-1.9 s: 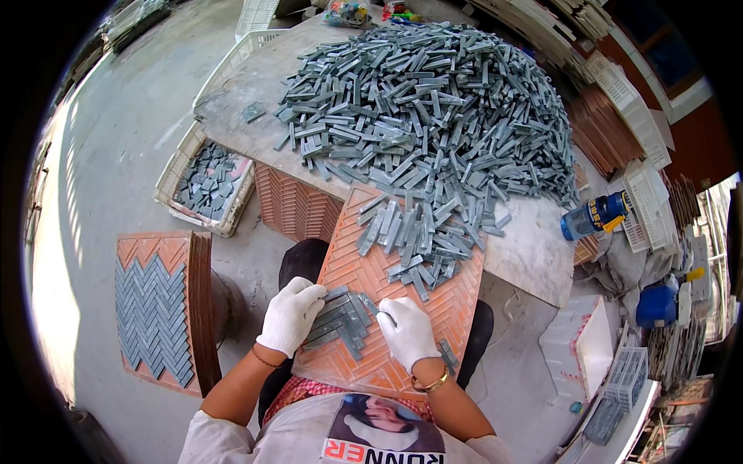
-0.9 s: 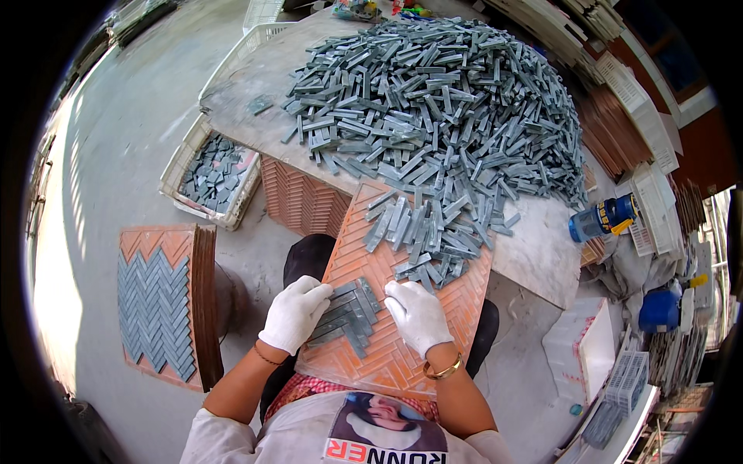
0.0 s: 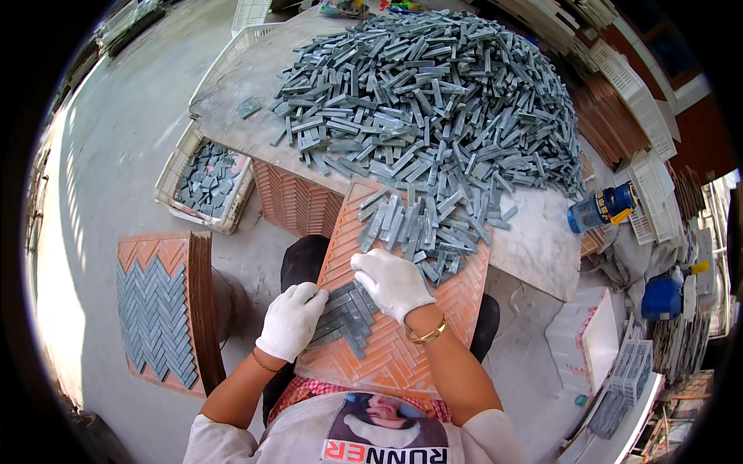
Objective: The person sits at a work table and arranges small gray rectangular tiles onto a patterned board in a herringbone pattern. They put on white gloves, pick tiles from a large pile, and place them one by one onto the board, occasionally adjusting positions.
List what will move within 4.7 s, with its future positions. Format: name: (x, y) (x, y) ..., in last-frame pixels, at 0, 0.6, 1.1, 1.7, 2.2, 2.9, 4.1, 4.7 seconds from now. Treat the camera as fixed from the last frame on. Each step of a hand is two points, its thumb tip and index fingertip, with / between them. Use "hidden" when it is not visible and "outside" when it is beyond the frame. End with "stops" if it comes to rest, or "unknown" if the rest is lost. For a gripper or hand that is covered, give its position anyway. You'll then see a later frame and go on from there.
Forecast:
gray rectangular tile: hidden (412, 257) (389, 299) (363, 279) hidden hidden hidden hidden
left hand: (318, 307)/(324, 295) (316, 296)/(319, 282) (331, 314)/(335, 302) (331, 311)/(334, 300) (356, 290)/(358, 267) (348, 204)/(346, 206) (320, 126)/(327, 131) (472, 189)/(486, 185)
right hand: (363, 272)/(366, 267) (412, 271)/(419, 260) (402, 307)/(402, 300) (370, 292)/(374, 286) (422, 276)/(388, 259) (340, 215)/(344, 188) (377, 245)/(374, 221) (482, 201)/(477, 192)

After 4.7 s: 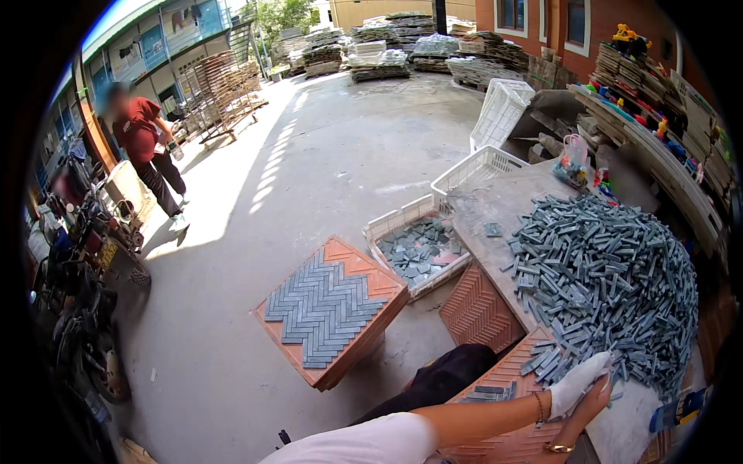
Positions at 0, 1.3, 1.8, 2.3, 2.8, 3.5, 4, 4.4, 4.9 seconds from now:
pair of white work gloves: (580, 380) (626, 388) (523, 251) (479, 209) stops
gray rectangular tile: hidden hidden hidden hidden (516, 401) (487, 431) (484, 435) (481, 437) (488, 434)
gray rectangular tile: hidden hidden hidden hidden (510, 437) (490, 452) (496, 450) stops
left hand: (603, 358)/(612, 359) (565, 425)/(574, 402) (517, 257)/(512, 243) (531, 374)/(531, 367) (494, 407)/(504, 399) (459, 434)/(469, 426) (459, 436)/(464, 431) (456, 411)/(460, 406) (460, 444)/(470, 439)
right hand: (602, 373)/(602, 368) (640, 380)/(637, 378) (596, 405)/(589, 397) (544, 412)/(552, 415) (508, 448)/(519, 440) (484, 459)/(496, 453) (488, 454)/(501, 444) (481, 449)/(484, 441) (483, 444)/(485, 435)

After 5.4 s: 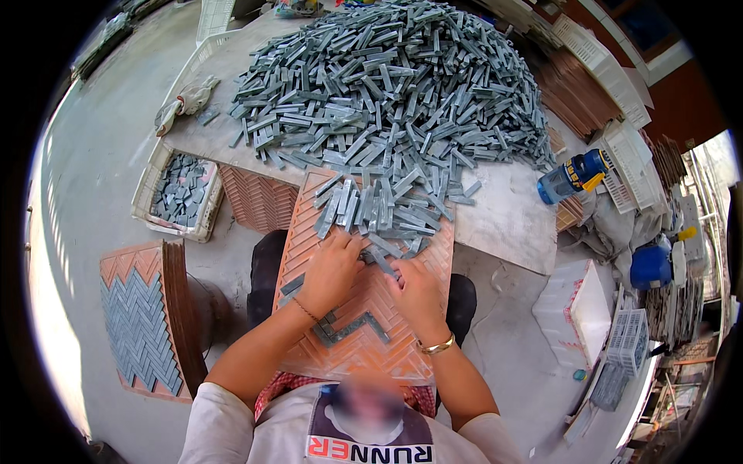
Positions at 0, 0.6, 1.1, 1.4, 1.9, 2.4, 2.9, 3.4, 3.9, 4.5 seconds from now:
gray rectangular tile: (365, 254) (340, 320) (341, 341) (341, 344) (341, 351) (339, 350) (347, 341) (357, 335) stops
gray rectangular tile: (384, 263) (374, 341) (367, 330) hidden hidden hidden hidden (376, 340) stops
gray rectangular tile: hidden (384, 248) (384, 248) (384, 248) (384, 248) (384, 248) (384, 248) (382, 248) (383, 323) (377, 314)
left hand: (363, 265)/(360, 252) (321, 333)/(322, 324) (324, 353)/(330, 342) (325, 354)/(329, 345) (316, 359)/(319, 351) (317, 359)/(320, 350) (332, 361)/(329, 357) (335, 361)/(345, 345) (331, 365)/(344, 345) (335, 353)/(339, 341)
right hand: (389, 278)/(397, 268) (386, 354)/(386, 344) (372, 354)/(374, 342) (361, 355)/(358, 343) (362, 349)/(359, 344) (363, 347)/(360, 342) (364, 340)/(365, 332) (390, 269)/(393, 248) (390, 333)/(392, 318) (389, 325)/(388, 314)

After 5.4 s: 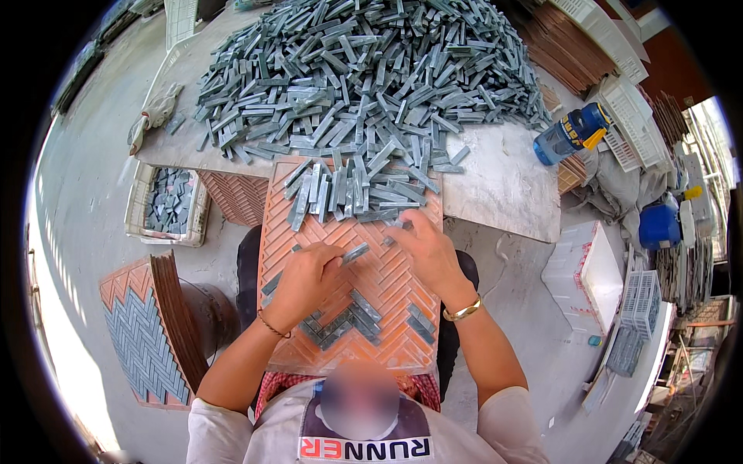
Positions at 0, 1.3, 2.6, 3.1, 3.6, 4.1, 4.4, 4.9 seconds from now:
gray rectangular tile: (354, 253) (338, 308) (334, 314) hidden hidden hidden hidden hidden
gray rectangular tile: (395, 234) (364, 291) (361, 289) (362, 290) (363, 292) (364, 293) (364, 293) hidden
gray rectangular tile: hidden hidden hidden hidden hidden (378, 200) (355, 275) (335, 295)
left hand: (337, 266)/(340, 255) (328, 324)/(325, 309) (326, 331)/(322, 318) (302, 319)/(312, 299) (318, 340)/(318, 300) (320, 298)/(321, 278) (342, 341)/(338, 314) (310, 329)/(314, 310)
right hand: (404, 242)/(392, 230) (376, 307)/(374, 288) (372, 304)/(366, 289) (353, 309)/(345, 303) (346, 314)/(340, 304) (375, 212)/(382, 196) (378, 277)/(372, 269) (351, 288)/(344, 284)

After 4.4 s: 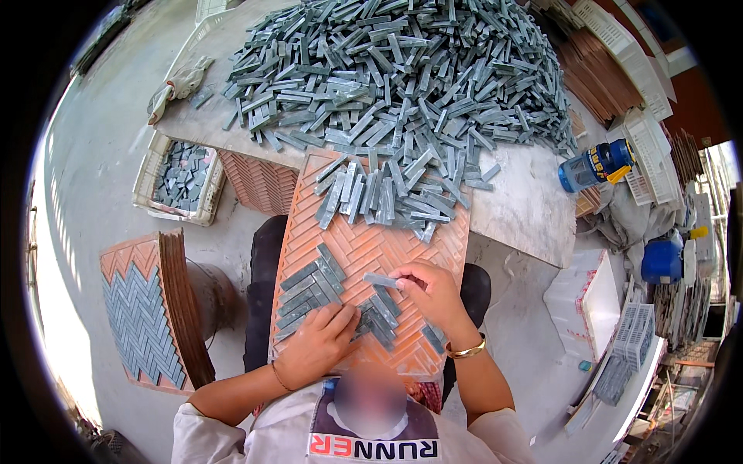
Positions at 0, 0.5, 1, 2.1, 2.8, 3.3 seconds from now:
gray rectangular tile: (381, 280) (358, 297) stops
gray rectangular tile: hidden hidden hidden (398, 201) (407, 305) (392, 282)
left hand: (355, 343)/(355, 315) (325, 327)/(332, 310) (335, 321)/(339, 302) (350, 299)/(352, 285) (374, 222)/(380, 197) (377, 220)/(376, 199)
right hand: (400, 282)/(394, 274) (371, 290)/(365, 285) (375, 301)/(368, 291) (391, 213)/(408, 200) (403, 308)/(409, 295) (396, 298)/(404, 291)

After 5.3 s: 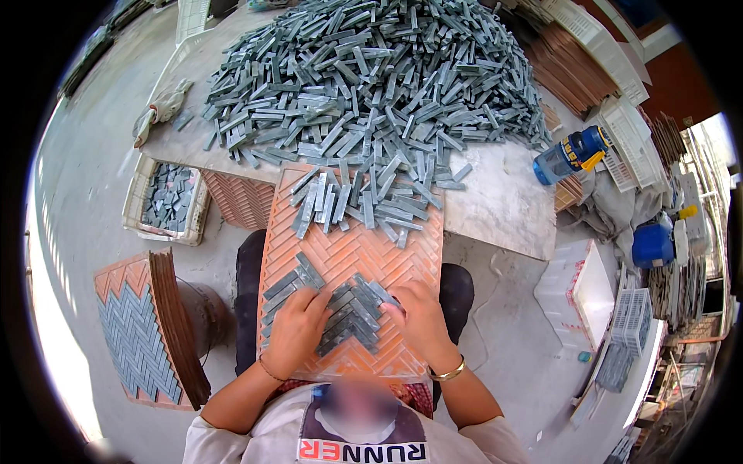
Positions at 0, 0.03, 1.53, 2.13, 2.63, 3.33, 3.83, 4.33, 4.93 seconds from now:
gray rectangular tile: (384, 295) (385, 295) (365, 271) (367, 277) hidden hidden hidden hidden hidden
gray rectangular tile: hidden hidden hidden (331, 194) (331, 185) (338, 280) (335, 284) (345, 275) (345, 275)
gray rectangular tile: hidden hidden hidden hidden hidden hidden hidden (400, 230) (390, 307)
left hand: (327, 310)/(329, 294) (327, 311)/(330, 295) (326, 294)/(325, 283) (343, 224)/(332, 215) (339, 212)/(331, 203) (323, 283)/(319, 281) (304, 300)/(304, 293) (327, 306)/(331, 287) (323, 320)/(329, 284)
right hand: (391, 301)/(394, 289) (390, 302)/(393, 290) (377, 281)/(378, 271) (392, 277)/(392, 267) (379, 282)/(377, 266) (355, 278)/(348, 264) (354, 280)/(351, 273) (412, 233)/(408, 219) (389, 320)/(401, 308)

